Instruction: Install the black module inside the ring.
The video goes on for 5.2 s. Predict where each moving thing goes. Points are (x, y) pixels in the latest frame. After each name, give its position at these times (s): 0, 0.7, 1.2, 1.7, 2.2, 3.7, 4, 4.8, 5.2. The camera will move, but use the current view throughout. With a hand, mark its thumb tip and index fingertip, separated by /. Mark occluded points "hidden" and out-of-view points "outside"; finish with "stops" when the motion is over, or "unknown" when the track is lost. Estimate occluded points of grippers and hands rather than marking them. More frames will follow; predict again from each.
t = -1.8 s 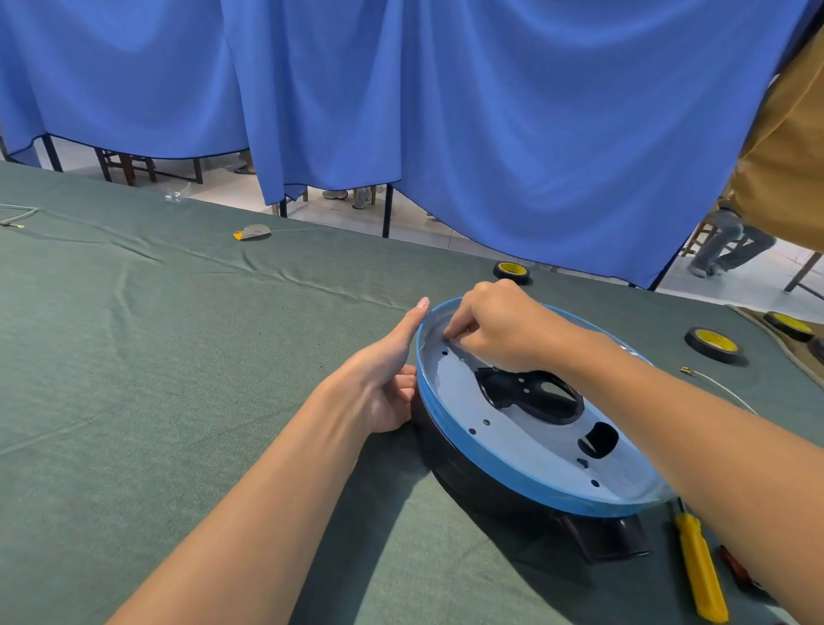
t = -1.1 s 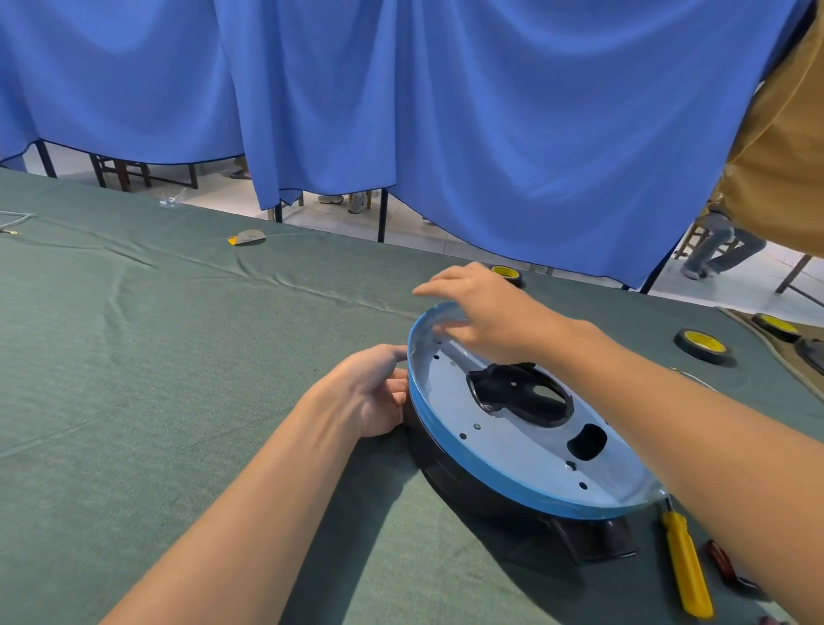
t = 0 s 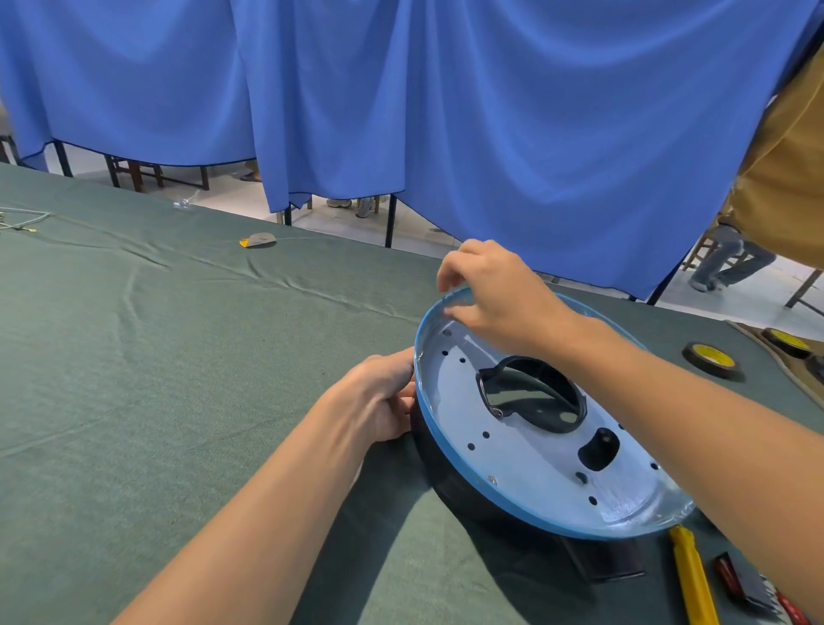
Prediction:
left hand: (452, 366)/(443, 370) (447, 360)/(429, 374) (448, 360)/(431, 375) (447, 355)/(432, 371) (451, 339)/(440, 364) (448, 361)/(430, 373) (453, 352)/(437, 370) (449, 356)/(429, 372) (434, 321)/(443, 360)
right hand: (440, 306)/(439, 292) (463, 327)/(468, 337) (449, 337)/(465, 335) (454, 336)/(452, 341) (450, 336)/(467, 329) (443, 339)/(448, 335) (452, 335)/(448, 345) (453, 334)/(442, 350) (439, 333)/(436, 345)

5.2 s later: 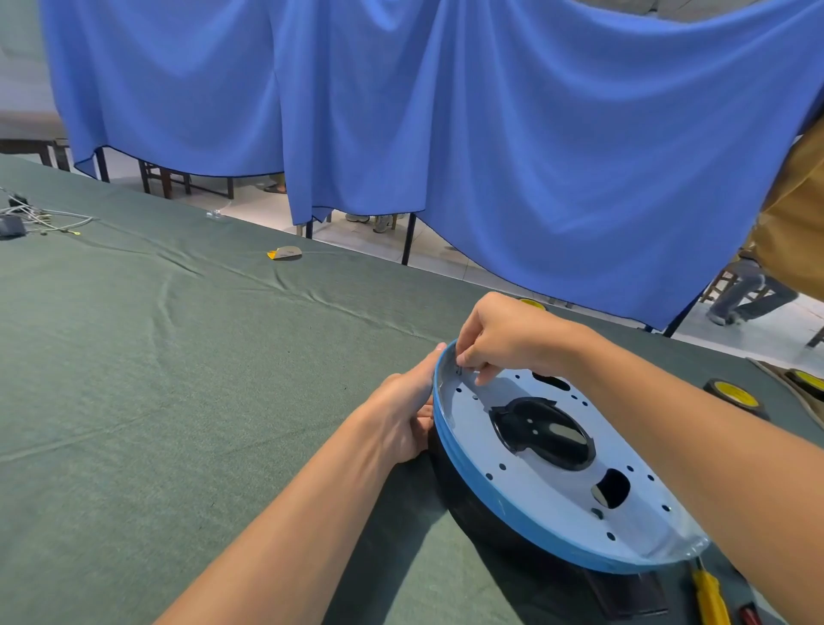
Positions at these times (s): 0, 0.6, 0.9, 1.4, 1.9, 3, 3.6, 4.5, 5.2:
left hand: (458, 344)/(464, 383) (472, 363)/(457, 390) (469, 355)/(463, 385) (463, 358)/(453, 384) (465, 358)/(455, 389) (461, 355)/(452, 387) (462, 353)/(455, 387) (463, 354)/(454, 384) (465, 372)/(455, 386)
right hand: (463, 356)/(459, 367) (458, 368)/(455, 370) (463, 358)/(461, 365) (455, 358)/(458, 363) (456, 357)/(455, 361) (469, 369)/(447, 371) (448, 357)/(459, 367) (458, 366)/(455, 367) (574, 368)/(571, 386)

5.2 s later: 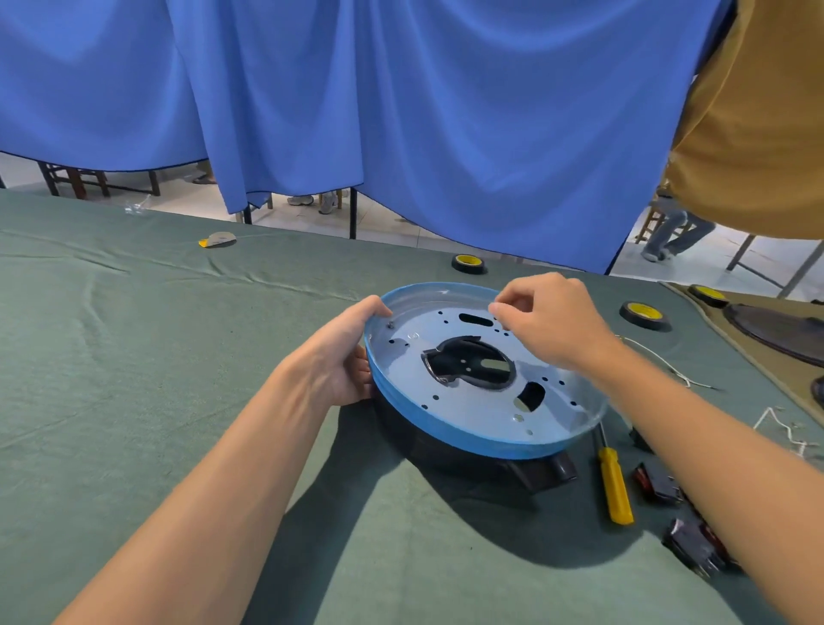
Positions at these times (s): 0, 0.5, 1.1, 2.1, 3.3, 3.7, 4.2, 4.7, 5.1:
blue round metal plate with holes: (484, 371) (473, 374) (473, 377) (512, 405) (513, 407) (514, 408) (512, 407) (515, 412) (522, 423)
black round housing with handles: (445, 454) (459, 478) (464, 482) (484, 511) (487, 514) (487, 515) (488, 515) (492, 523) (482, 530)
yellow-handled screwdriver: (612, 473) (612, 473) (656, 372) (442, 276) (422, 282) (432, 279) (409, 289) (420, 297) (420, 304)
small metal screw: (390, 325) (390, 325) (390, 325) (399, 366) (401, 371) (401, 368) (403, 369) (401, 381) (400, 389)
left hand: (398, 321)/(394, 337) (386, 338)/(377, 369) (387, 342)/(381, 372) (401, 347)/(391, 404) (405, 355)/(398, 406) (406, 354)/(397, 405) (407, 352)/(396, 405) (398, 338)/(394, 406) (409, 338)/(412, 335)
right hand: (492, 302)/(492, 318) (613, 438)/(612, 424) (646, 366)/(660, 353) (441, 248)/(451, 210) (430, 261)/(414, 214) (448, 259)/(430, 222) (376, 268)/(406, 246) (385, 271)/(422, 267) (388, 279)/(414, 270)

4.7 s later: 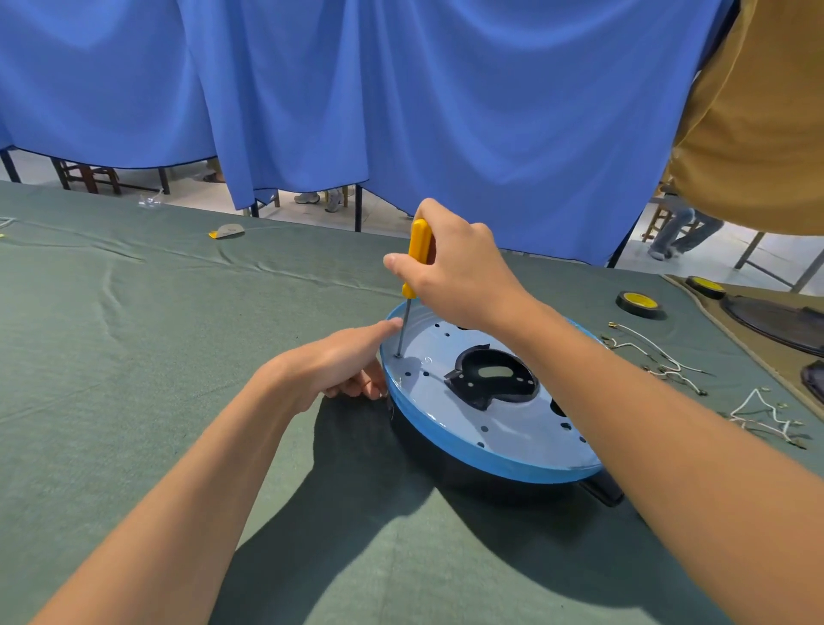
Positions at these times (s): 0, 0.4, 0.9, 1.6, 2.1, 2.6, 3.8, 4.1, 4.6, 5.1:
yellow-handled screwdriver: (413, 273) (414, 281) (406, 286) (410, 288) (410, 287) (409, 286) (411, 287) (401, 287) (410, 290) (409, 288)
left hand: (395, 317)/(391, 380) (405, 316)/(408, 313) (409, 331)/(418, 328) (418, 328)/(425, 335) (414, 321)/(417, 327) (411, 320)/(411, 330) (411, 322)/(418, 330) (410, 318)/(420, 340) (414, 322)/(422, 332) (412, 325)/(412, 329)
right hand: (382, 251)/(416, 247) (385, 258)/(409, 250) (391, 264)/(380, 223) (381, 252)/(386, 225) (385, 254)/(392, 227) (380, 253)/(391, 222) (385, 255)/(395, 230) (395, 256)/(378, 221) (382, 254)/(382, 234) (379, 267)/(397, 238)

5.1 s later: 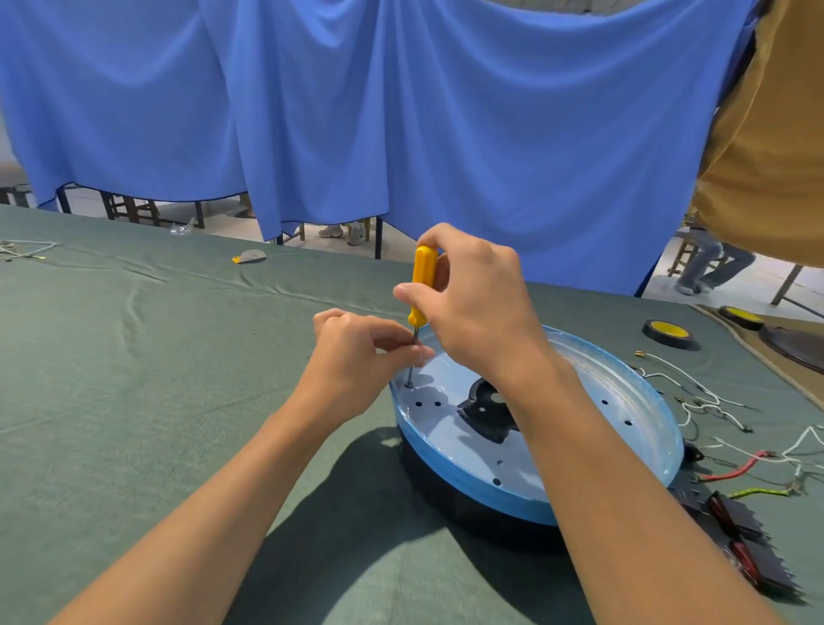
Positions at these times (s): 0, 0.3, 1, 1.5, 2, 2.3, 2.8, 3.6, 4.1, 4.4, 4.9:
left hand: (423, 344)/(424, 348) (418, 341)/(432, 361) (422, 341)/(431, 366) (428, 346)/(433, 366) (428, 344)/(433, 360) (426, 347)/(425, 354) (426, 349)/(423, 362) (424, 340)/(429, 359) (417, 342)/(424, 359) (422, 350)/(424, 348) (423, 344)/(427, 346)
right hand: (389, 281)/(409, 252) (406, 278)/(390, 236) (406, 307)/(415, 295) (402, 311)/(441, 308) (398, 315)/(430, 305) (399, 311)/(431, 309) (413, 285)/(431, 303) (400, 314)/(418, 306) (413, 311)/(413, 300) (397, 294)/(420, 299) (404, 287)/(432, 299)

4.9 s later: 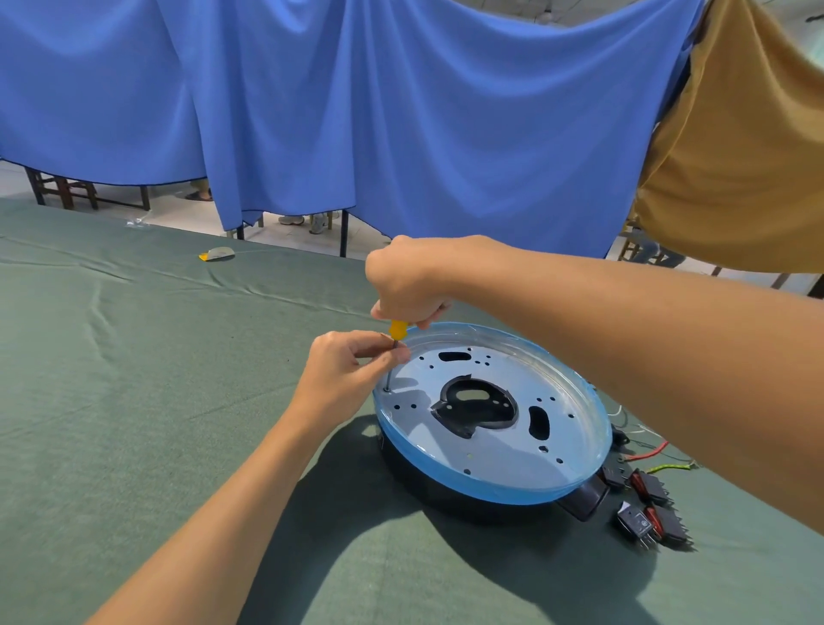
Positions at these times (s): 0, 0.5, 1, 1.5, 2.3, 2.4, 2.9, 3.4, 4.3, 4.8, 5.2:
right hand: (385, 301)/(411, 313) (378, 297)/(396, 307) (379, 300)/(408, 309) (387, 324)/(404, 309) (393, 323)/(415, 315) (389, 315)/(421, 317) (367, 304)/(403, 301) (385, 310)/(395, 308) (385, 317)/(410, 324) (391, 297)/(392, 302) (391, 332)/(415, 323)

